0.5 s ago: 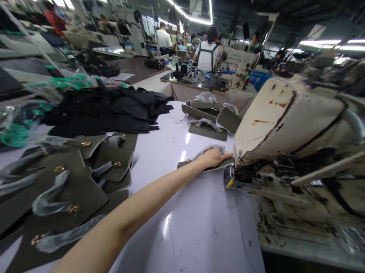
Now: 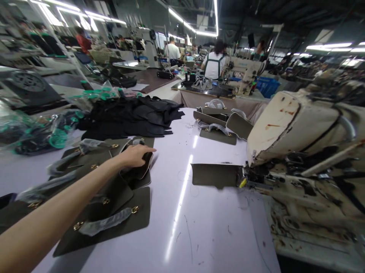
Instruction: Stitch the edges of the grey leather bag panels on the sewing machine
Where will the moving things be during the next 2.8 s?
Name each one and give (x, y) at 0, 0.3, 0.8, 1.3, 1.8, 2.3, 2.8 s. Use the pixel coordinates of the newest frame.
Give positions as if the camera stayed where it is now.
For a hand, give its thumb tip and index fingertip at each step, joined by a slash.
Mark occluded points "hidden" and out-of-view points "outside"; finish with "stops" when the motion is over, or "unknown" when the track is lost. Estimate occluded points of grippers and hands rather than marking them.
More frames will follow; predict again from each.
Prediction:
grey leather bag panel with wrapped handle: (137, 163) (148, 155) (191, 185) (210, 166) (217, 154) (219, 150) (220, 146)
pink thread snips: hidden hidden (240, 220) (258, 207) (257, 193) (257, 190) (252, 190)
left hand: (148, 160)/(160, 151) (153, 151)/(159, 148) (193, 154)/(194, 149) (221, 172)/(216, 166) (228, 159)/(222, 155) (230, 153)/(223, 150) (231, 151)/(223, 147)

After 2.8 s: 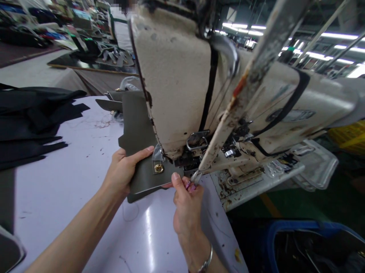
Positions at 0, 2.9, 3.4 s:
grey leather bag panel with wrapped handle: (143, 146) (146, 194) (134, 207)
pink thread snips: (192, 184) hidden (156, 185)
left hand: (156, 149)/(149, 145) (150, 173)/(152, 179) (132, 158)/(137, 152)

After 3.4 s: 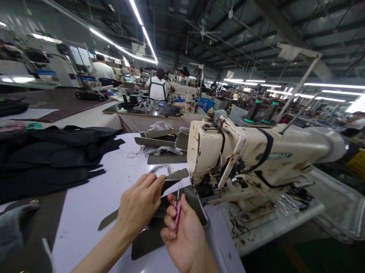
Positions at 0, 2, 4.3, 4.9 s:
grey leather bag panel with wrapped handle: (165, 184) (162, 148) stops
grey leather bag panel with wrapped handle: (160, 227) (171, 223) (167, 229) (177, 220)
pink thread snips: (177, 209) (213, 216) (220, 222) (219, 222)
left hand: (163, 183)/(165, 179) (214, 254)/(214, 268) (195, 227)/(193, 248) (169, 230)/(169, 209)
right hand: (181, 196)/(170, 197) (204, 211)/(205, 209) (202, 226)/(200, 233) (203, 221)/(205, 241)

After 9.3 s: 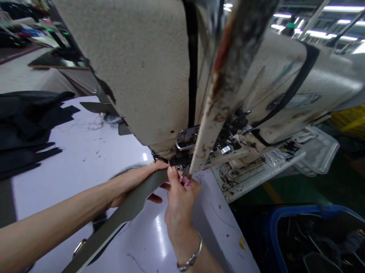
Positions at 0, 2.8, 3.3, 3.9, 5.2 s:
grey leather bag panel with wrapped handle: (123, 216) (181, 214) (184, 219) (184, 204) (177, 194)
pink thread snips: (185, 180) (207, 182) (214, 185) (208, 174) (201, 171)
right hand: (172, 166)/(167, 173) (190, 189)/(192, 198) (190, 192)/(190, 196) (185, 179)/(187, 181) (185, 167)/(187, 175)

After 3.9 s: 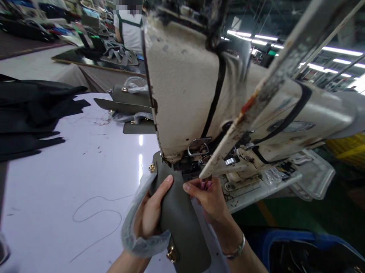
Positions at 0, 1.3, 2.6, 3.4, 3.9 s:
grey leather bag panel with wrapped handle: (178, 212) (173, 201) (150, 190) (150, 188) (158, 196)
pink thread snips: (206, 184) (199, 180) (198, 180) (197, 180) (191, 184)
left hand: (172, 176)/(169, 171) (178, 169)/(174, 166) (164, 160)/(165, 155) unknown
right hand: (183, 186)/(184, 189) (184, 174)/(185, 183) (178, 173)/(175, 182) (178, 175)/(177, 181) (171, 180)/(173, 189)

